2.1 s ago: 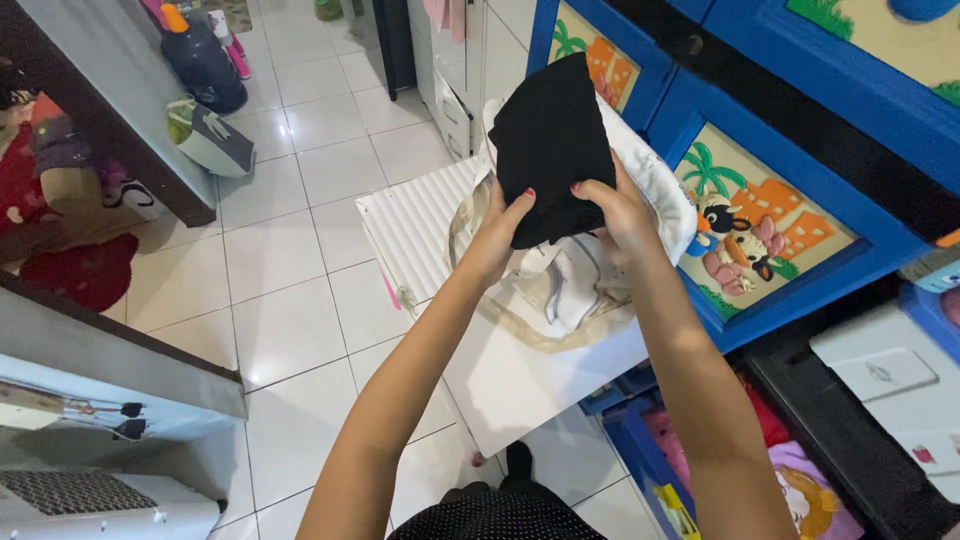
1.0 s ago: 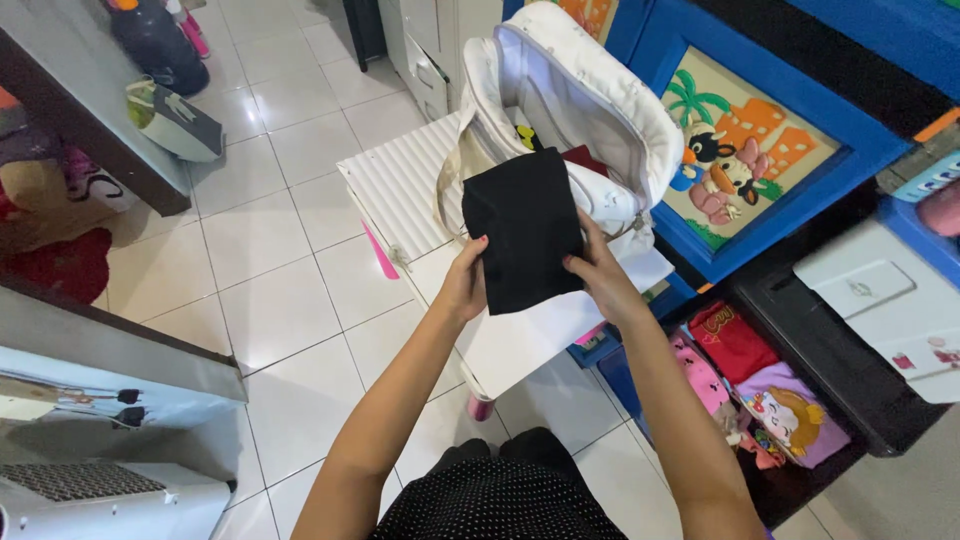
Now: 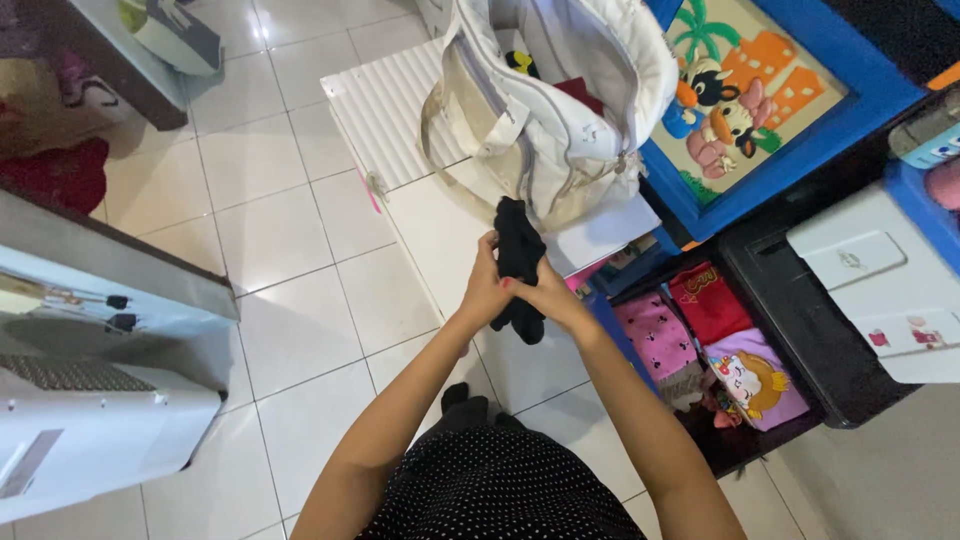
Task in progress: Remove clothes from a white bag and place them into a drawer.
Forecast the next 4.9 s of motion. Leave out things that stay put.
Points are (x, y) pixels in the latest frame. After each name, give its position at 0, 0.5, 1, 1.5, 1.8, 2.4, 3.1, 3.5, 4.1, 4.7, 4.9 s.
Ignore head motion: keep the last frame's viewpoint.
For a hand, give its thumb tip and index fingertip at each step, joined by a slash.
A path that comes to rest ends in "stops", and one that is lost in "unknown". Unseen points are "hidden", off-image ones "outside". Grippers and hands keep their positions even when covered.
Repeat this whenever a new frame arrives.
black folded garment: (519, 264) (501, 260) (481, 255) (470, 247) (467, 248) (478, 245) (477, 245) (476, 248) (517, 241) (581, 270) (588, 275)
left hand: (515, 275)/(497, 230) (456, 277)/(435, 240) (435, 277)/(417, 238) (410, 279)/(399, 236) (406, 273)/(393, 235) (457, 272)/(450, 233) (463, 254)/(436, 245) (471, 256)/(475, 243) (519, 279)/(536, 243) (570, 331)/(599, 329) (574, 339)/(601, 338)
right hand: (505, 283)/(522, 237) (539, 254)/(539, 240) (518, 239)/(526, 222) (436, 259)/(463, 243) (428, 264)/(455, 240) (506, 237)/(527, 221) (485, 252)/(490, 224) (493, 240)/(498, 225) (558, 231)/(527, 234) (658, 268)/(597, 258) (640, 272)/(604, 268)

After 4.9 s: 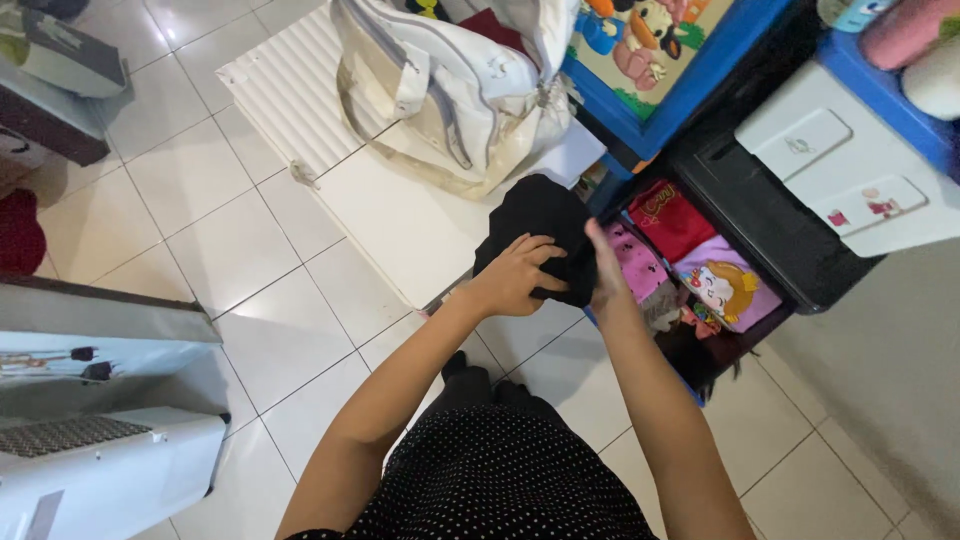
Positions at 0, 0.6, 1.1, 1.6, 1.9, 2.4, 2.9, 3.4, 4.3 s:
black folded garment: (542, 233) (597, 265) (653, 295) (664, 293) (663, 283) (660, 260) (671, 246) stops
left hand: (538, 301)/(564, 294) (582, 251)/(553, 208) (633, 271)/(630, 275) (656, 264)/(653, 264) (663, 247)/(640, 223) (655, 229)/(639, 208) (672, 219)/(660, 194) (676, 212)/(663, 199) (681, 205)/(667, 179)
right hand: (593, 219)/(558, 222) (632, 268)/(604, 264) (706, 306)/(683, 291) (721, 293)/(711, 283) (714, 282)/(705, 279) (709, 260)/(708, 261) (717, 237)/(705, 238) (721, 222)/(722, 225) (725, 242)/(718, 245)

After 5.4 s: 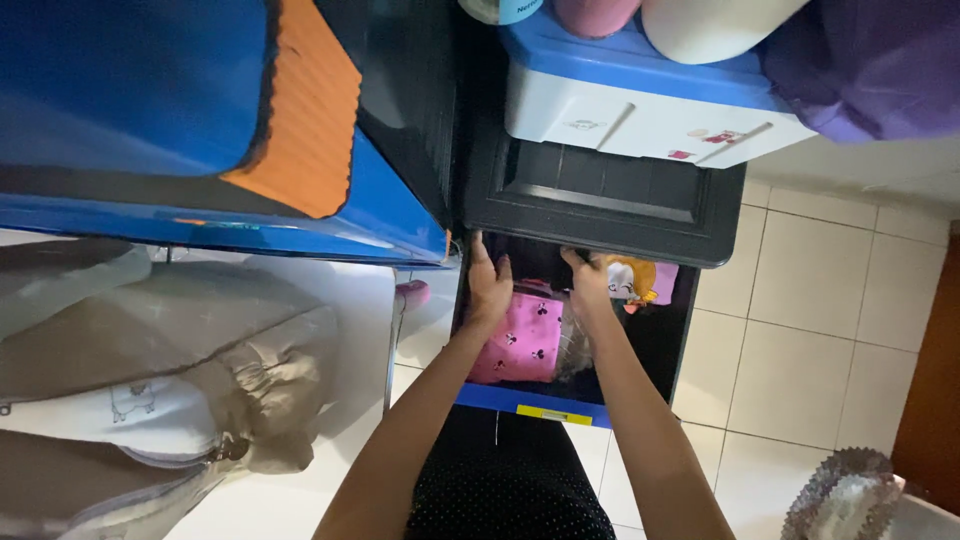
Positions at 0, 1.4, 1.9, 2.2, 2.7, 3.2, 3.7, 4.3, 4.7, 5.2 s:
left hand: (504, 255)/(476, 224) (540, 278)/(516, 224) (521, 292)/(495, 244) (525, 315)/(500, 270) (529, 351)/(510, 307) (533, 396)/(509, 359) (544, 463)/(513, 436) outside outside outside
right hand: (563, 251)/(571, 232) (554, 268)/(581, 235) (569, 295)/(596, 258) (577, 320)/(601, 284) (582, 357)/(593, 319) (582, 396)/(584, 359) (578, 442)/(581, 406) outside/(541, 504) outside outside

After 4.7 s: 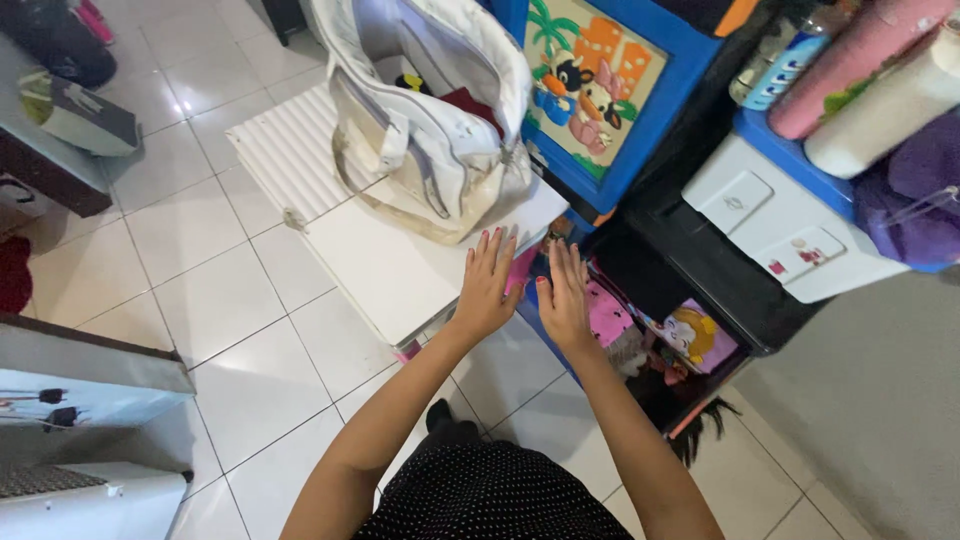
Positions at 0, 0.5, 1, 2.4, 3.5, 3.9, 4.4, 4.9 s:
maroon folded garment: (468, 105) (468, 105) (468, 105) (461, 106) (446, 120) (439, 113) (433, 110) (430, 93)
left hand: (519, 288)/(512, 237) (477, 214)/(466, 164) (441, 143)/(432, 82) (433, 107)/(426, 95) (436, 138)/(420, 101) (436, 126)/(420, 107) (426, 117)/(426, 101) (417, 88)/(420, 79)
right hand: (540, 278)/(555, 241) (498, 211)/(507, 167) (460, 132)/(459, 84) (455, 77)/(436, 69) (446, 124)/(447, 116) (447, 124)/(445, 114) (443, 122)/(438, 111) (430, 86)/(424, 76)

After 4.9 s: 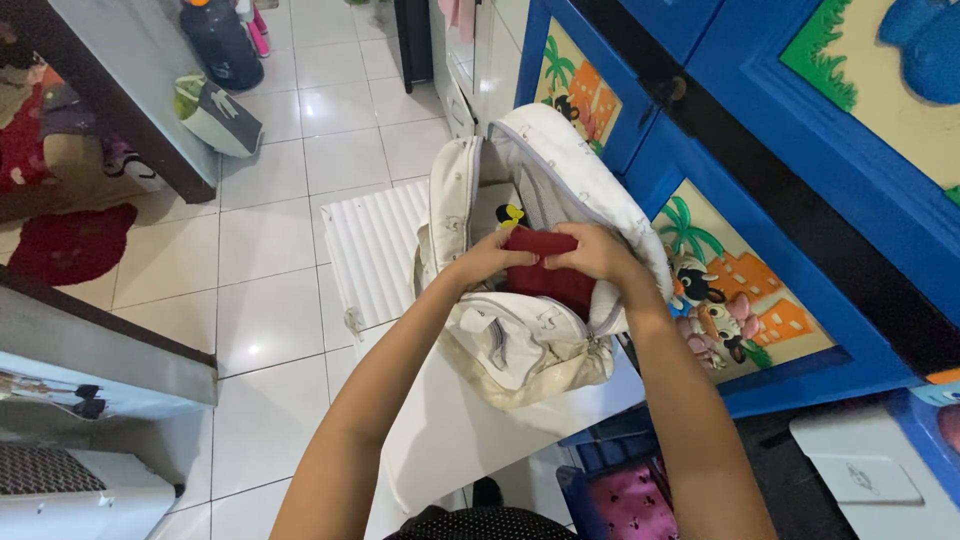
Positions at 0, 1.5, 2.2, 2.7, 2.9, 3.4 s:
maroon folded garment: (546, 267) (453, 239) (416, 362) (422, 413) (429, 429) (444, 462)
left hand: (533, 260)/(538, 245) (401, 218)/(422, 181) (376, 338)/(386, 294) (388, 390)/(394, 352) (400, 401)/(400, 367) (418, 438)/(416, 403)
right hand: (548, 267)/(545, 250) (495, 254)/(507, 196) (451, 373)/(460, 322) (457, 415)/(466, 375) (461, 430)/(470, 393) (475, 461)/(482, 428)

